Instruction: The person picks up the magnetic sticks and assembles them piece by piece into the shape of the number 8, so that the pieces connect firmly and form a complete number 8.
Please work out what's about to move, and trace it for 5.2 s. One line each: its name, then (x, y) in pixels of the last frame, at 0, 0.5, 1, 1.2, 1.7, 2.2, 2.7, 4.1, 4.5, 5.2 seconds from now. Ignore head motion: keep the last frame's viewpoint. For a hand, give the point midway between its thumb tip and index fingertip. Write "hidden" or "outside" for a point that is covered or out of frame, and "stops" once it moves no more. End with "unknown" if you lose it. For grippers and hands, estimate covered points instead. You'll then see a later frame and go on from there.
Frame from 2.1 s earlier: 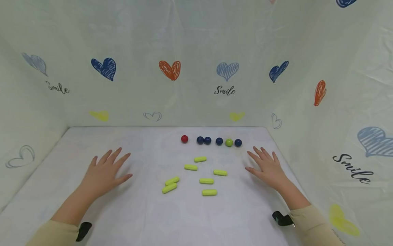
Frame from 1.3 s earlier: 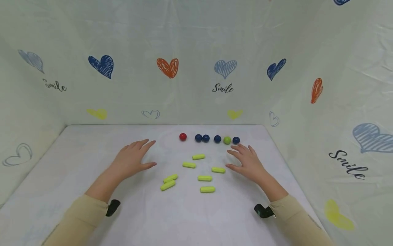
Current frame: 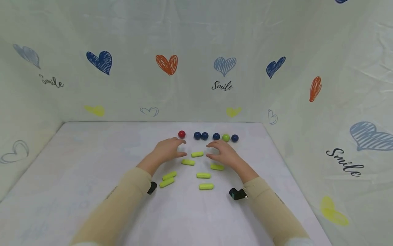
yellow-green magnetic stick: (197, 154) (197, 154) (197, 154) (197, 154) (197, 153) (195, 150) (195, 150) (194, 147) stops
left hand: (183, 151) (188, 153) (190, 155) (191, 156) (191, 156) (189, 153) (190, 153) (189, 151) stops
right hand: (205, 152) (207, 150) (207, 151) (206, 151) (207, 147) (210, 140) (213, 137) (214, 135) (214, 136) (211, 141)

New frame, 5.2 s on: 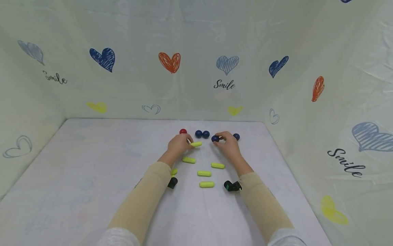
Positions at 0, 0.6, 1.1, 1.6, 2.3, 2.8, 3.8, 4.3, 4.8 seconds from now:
blue magnetic ball: (216, 139) (210, 145) (207, 146) (205, 148) (207, 146) (207, 146) (210, 145) stops
left hand: (191, 147) (189, 148) (190, 150) (190, 151) (188, 141) (184, 137) (183, 134) (185, 134) (187, 136)
right hand: (213, 139) (207, 144) (203, 147) (201, 149) (203, 147) (205, 146) (207, 146) stops

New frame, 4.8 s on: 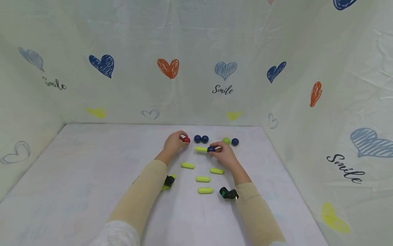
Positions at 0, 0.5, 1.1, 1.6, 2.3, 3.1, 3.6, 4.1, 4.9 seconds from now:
red magnetic ball: (187, 141) (188, 147) (187, 150) stops
left hand: (185, 141) (187, 148) (187, 152) (188, 153) (187, 152) (185, 158) (186, 166) stops

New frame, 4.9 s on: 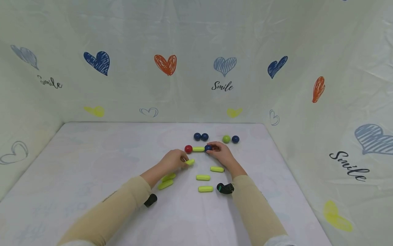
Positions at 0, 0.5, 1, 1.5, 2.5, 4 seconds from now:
left hand: (186, 166) (186, 161) (186, 159) (186, 158) (187, 150) (198, 137)

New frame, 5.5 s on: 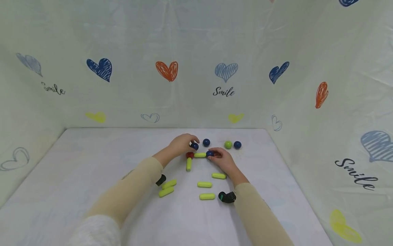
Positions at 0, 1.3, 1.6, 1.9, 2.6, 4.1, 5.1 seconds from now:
blue magnetic ball: (195, 146) (192, 166) (191, 169) stops
left hand: (195, 148) (193, 170) (192, 173) stops

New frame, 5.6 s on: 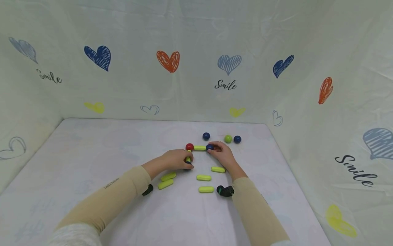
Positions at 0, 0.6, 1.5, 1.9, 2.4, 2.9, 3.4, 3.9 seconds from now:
yellow-green magnetic stick: (200, 148) (200, 148) (192, 145) (188, 145) (184, 144) stops
blue magnetic ball: (209, 148) (209, 148) (201, 145) (197, 144) stops
red magnetic ball: (190, 147) (190, 147) (182, 145) (178, 144) stops
yellow-green magnetic stick: (189, 157) (189, 157) (181, 154) (178, 154) (174, 154) stops
blue magnetic ball: (189, 165) (188, 166) (182, 163) (178, 163) (173, 162) stops
left hand: (191, 167) (189, 168) (182, 165) (178, 165) (173, 161) (171, 154) stops
right hand: (207, 148) (207, 148) (201, 145) (197, 145) (194, 144) (199, 147) (206, 157) (214, 164)

